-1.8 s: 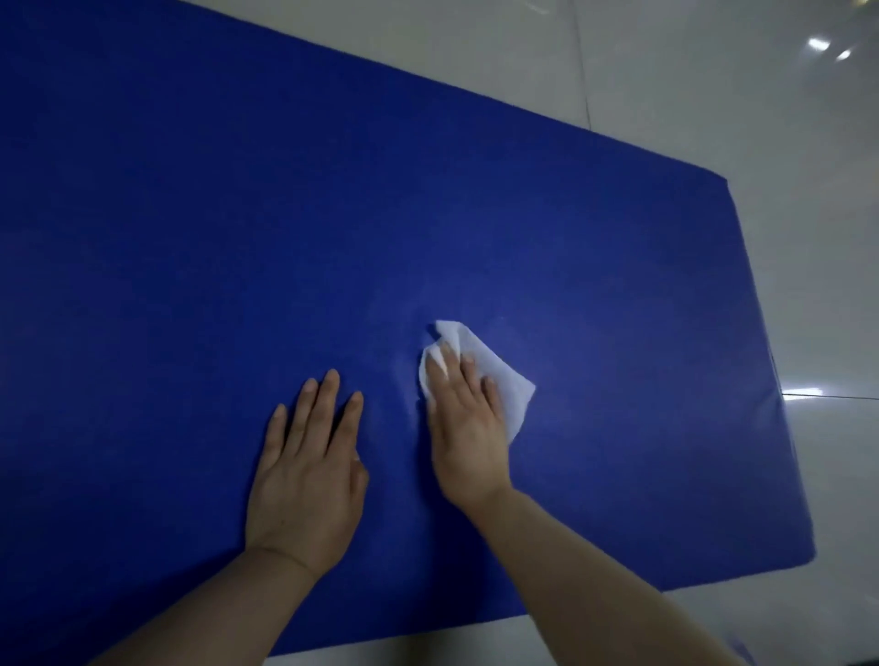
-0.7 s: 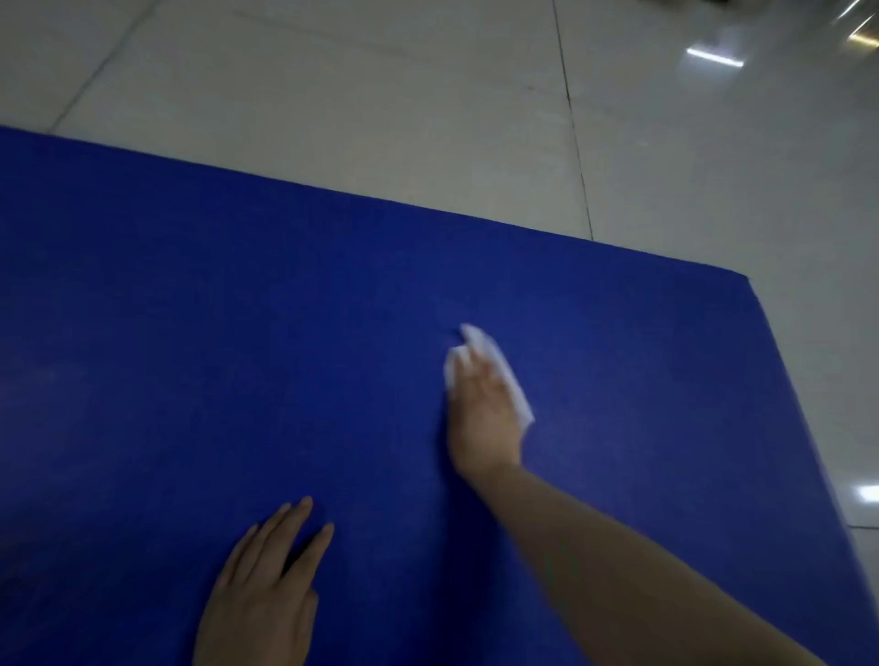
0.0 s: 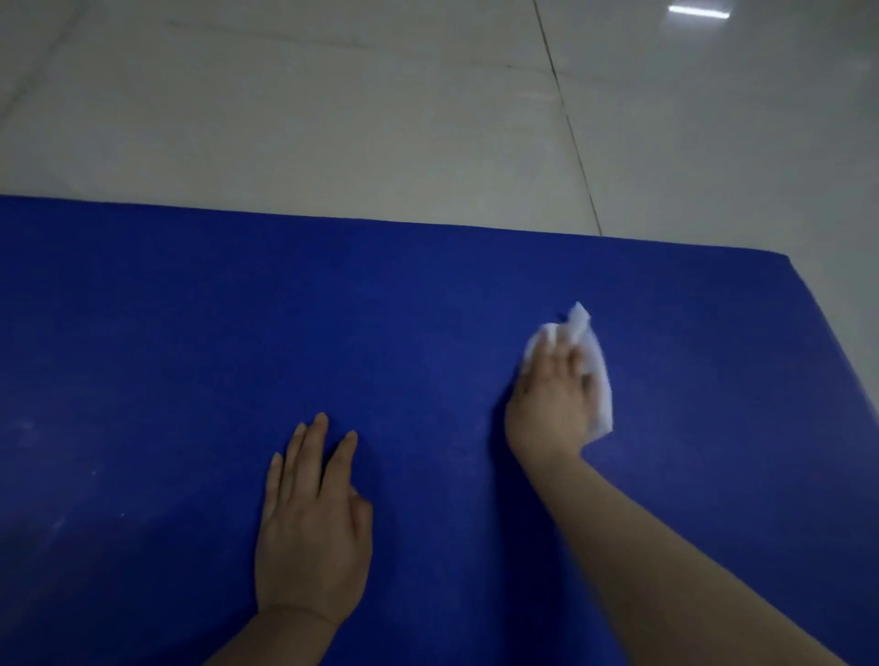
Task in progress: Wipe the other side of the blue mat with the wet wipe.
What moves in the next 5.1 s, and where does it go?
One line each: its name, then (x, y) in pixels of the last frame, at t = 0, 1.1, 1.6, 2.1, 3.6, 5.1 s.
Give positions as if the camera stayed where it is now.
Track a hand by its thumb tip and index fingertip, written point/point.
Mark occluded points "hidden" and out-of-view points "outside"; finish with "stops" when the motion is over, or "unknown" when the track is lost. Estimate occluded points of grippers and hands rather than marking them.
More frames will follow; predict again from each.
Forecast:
white wet wipe: (580, 365) (430, 320) (560, 303) (469, 234) (600, 240) (561, 250)
left hand: (344, 487)/(344, 441) (344, 495)/(350, 446) (349, 314)/(334, 287) (352, 319)/(341, 298) (479, 298)/(457, 280) (477, 293)/(454, 268)
right hand: (532, 369)/(549, 326) (394, 350)/(377, 302) (520, 316)/(535, 272) (430, 229)/(431, 218) (566, 254)/(581, 224) (533, 282)/(517, 251)

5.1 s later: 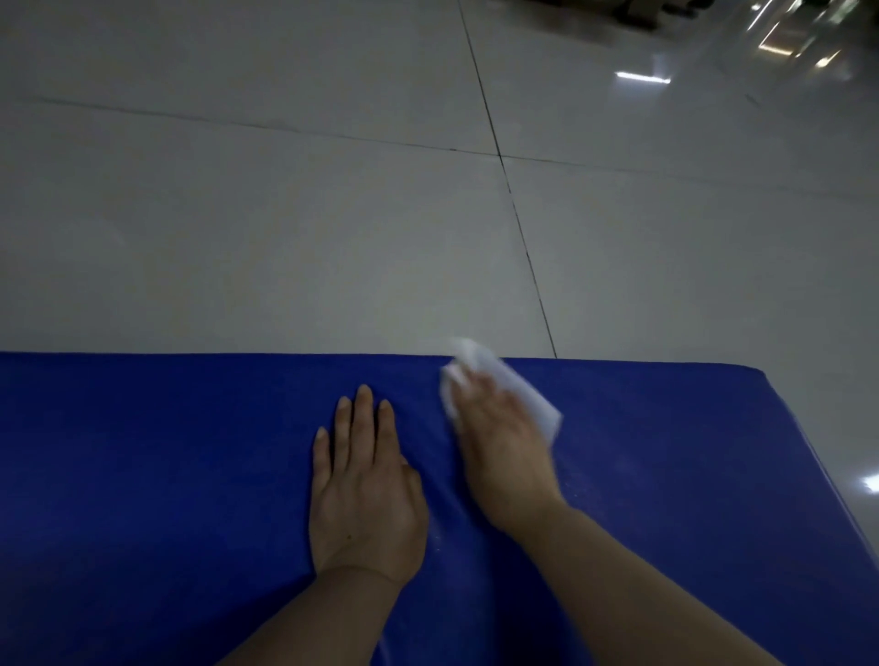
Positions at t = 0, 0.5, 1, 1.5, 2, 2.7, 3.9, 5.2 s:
white wet wipe: (503, 387) (512, 397) (550, 400) (546, 397) (469, 419) (514, 405) (704, 563) outside
left hand: (394, 456)/(371, 411) (394, 456)/(373, 412) (387, 478)/(380, 436) (368, 533)/(368, 476) (364, 539)/(357, 482) (361, 536)/(357, 475) (351, 529)/(360, 472) outside
right hand: (469, 430)/(451, 384) (470, 431)/(464, 375) (502, 423)/(504, 370) (499, 420)/(497, 369) (425, 463)/(412, 416) (466, 429)/(467, 382) (652, 586)/(656, 529) outside/(636, 657)

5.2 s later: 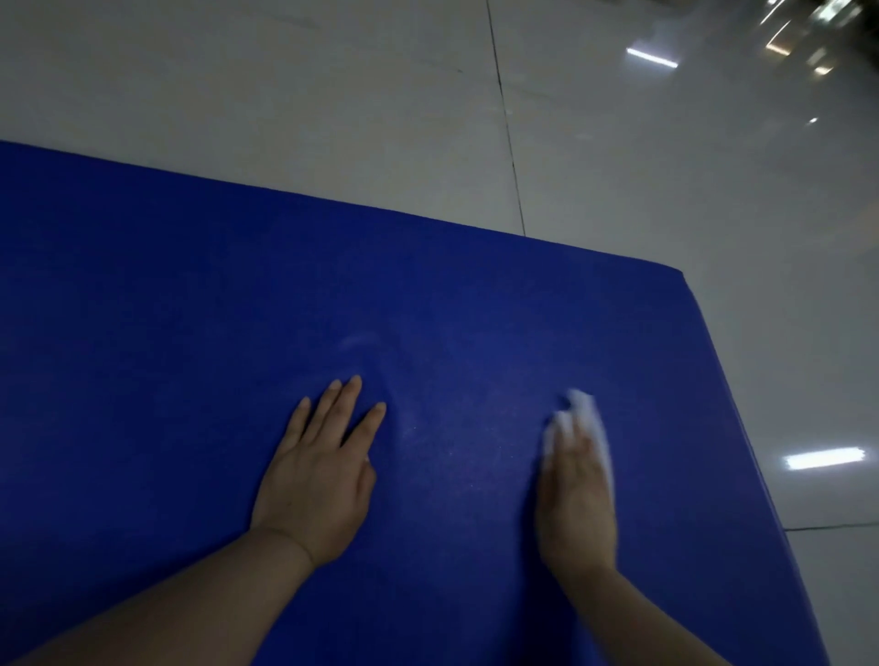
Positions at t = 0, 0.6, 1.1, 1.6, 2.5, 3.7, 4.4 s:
white wet wipe: (582, 437) (624, 469) (609, 481) (590, 547) outside outside outside
left hand: (359, 452)/(367, 408) (359, 452)/(366, 406) (357, 447)/(364, 402) (356, 570)/(364, 503) (362, 568)/(365, 506) (363, 568)/(370, 491) (363, 569)/(370, 494)
right hand: (557, 454)/(553, 416) (591, 476)/(600, 432) (580, 491)/(598, 446) (555, 567)/(564, 510) outside/(427, 641) outside outside

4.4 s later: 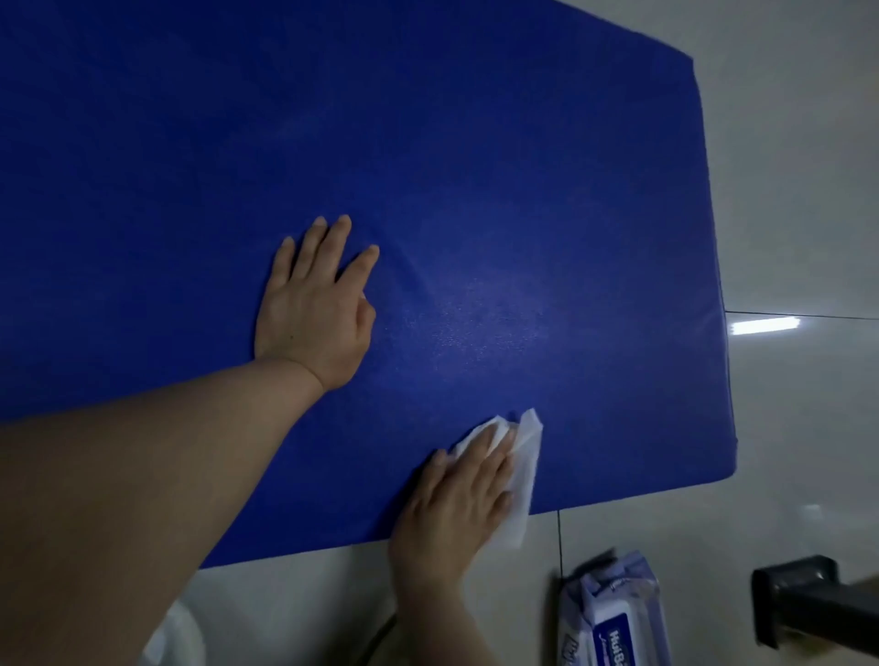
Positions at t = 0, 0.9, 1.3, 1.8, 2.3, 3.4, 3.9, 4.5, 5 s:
white wet wipe: (508, 464) (593, 454) (622, 450) (614, 443) (696, 408) (604, 302) (646, 238) (639, 239) (623, 214)
left hand: (360, 290)/(363, 237) (352, 291)/(359, 242) (351, 294)/(354, 251) (502, 272)/(502, 213) (496, 270)/(496, 220) (496, 275)/(492, 231) (489, 282)/(488, 237) (491, 273)/(488, 235) (487, 282)/(488, 239)
right hand: (446, 455)/(495, 424) (543, 428)/(592, 419) (574, 420)/(626, 415) (559, 420)/(620, 409) (665, 410)/(693, 378) (577, 329)/(572, 287) (622, 253)/(631, 220) (619, 247)/(620, 220) (609, 224)/(591, 193)

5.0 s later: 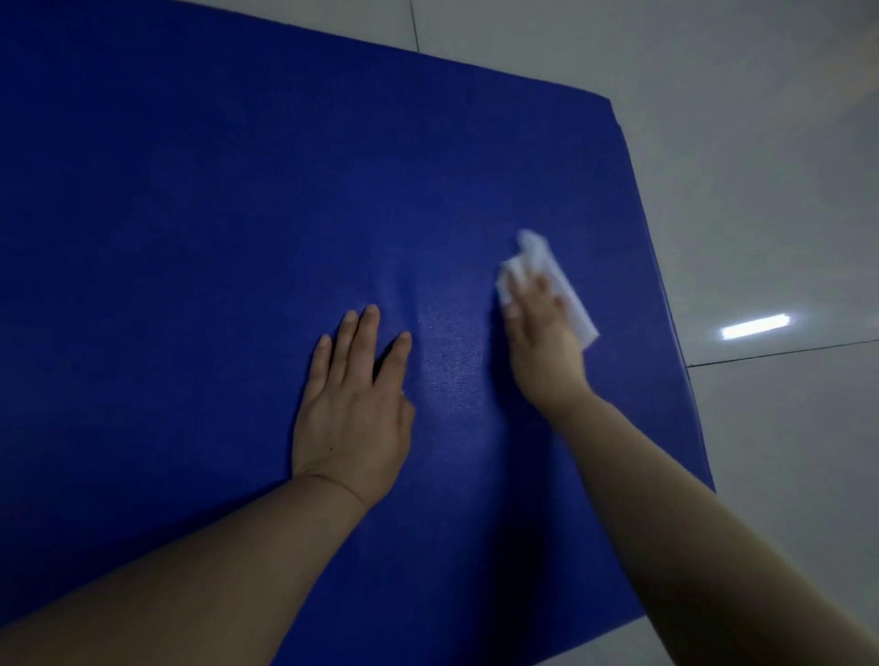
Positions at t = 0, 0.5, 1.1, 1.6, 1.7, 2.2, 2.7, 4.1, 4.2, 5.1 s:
white wet wipe: (545, 286) (522, 284) (546, 238) (549, 182) (494, 172) (534, 158) (534, 151) (446, 54) (502, 73) (574, 109)
left hand: (391, 388)/(390, 333) (386, 374)/(394, 337) (351, 222)/(335, 171) (344, 226)/(333, 188) (347, 224)/(336, 189) (336, 219)/(337, 187) (321, 126)/(300, 91) (322, 134)/(309, 99) stops
right hand: (530, 300)/(509, 263) (481, 307)/(477, 261) (508, 241)/(521, 207) (506, 184)/(516, 145) (452, 188)/(450, 156) (498, 152)/(519, 122) (493, 147)/(516, 115) (421, 77)/(408, 27) (477, 82)/(481, 31) (548, 102)/(562, 80)

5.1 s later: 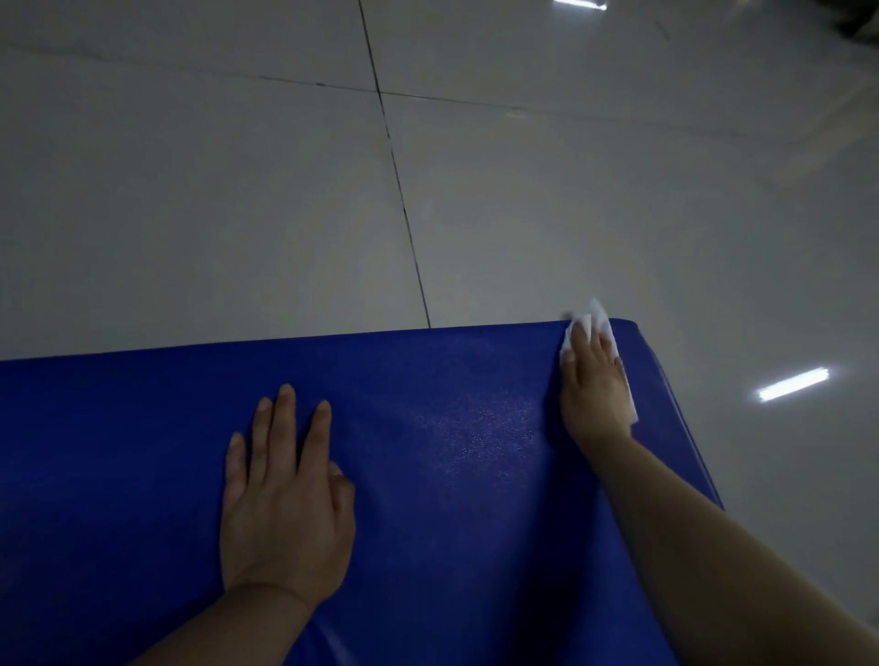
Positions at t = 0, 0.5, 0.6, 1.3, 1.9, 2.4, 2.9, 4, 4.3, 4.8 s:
white wet wipe: (602, 353) (602, 341) (541, 340) (620, 341) (624, 373) (599, 430) (645, 475) (628, 552) (657, 556) outside
left hand: (326, 463)/(309, 409) (324, 463)/(308, 409) (326, 463)/(309, 410) (326, 460)/(309, 407) (325, 458)/(308, 405) (327, 457)/(310, 402) (326, 454)/(308, 399) (380, 616)/(368, 538) stops
right hand: (572, 350)/(582, 317) (570, 338)/(580, 302) (507, 354)/(506, 313) (592, 336)/(597, 305) (584, 380)/(588, 339) (565, 462)/(554, 410) (608, 499)/(603, 443) (583, 591)/(568, 524) (601, 571)/(603, 505) outside/(579, 633)

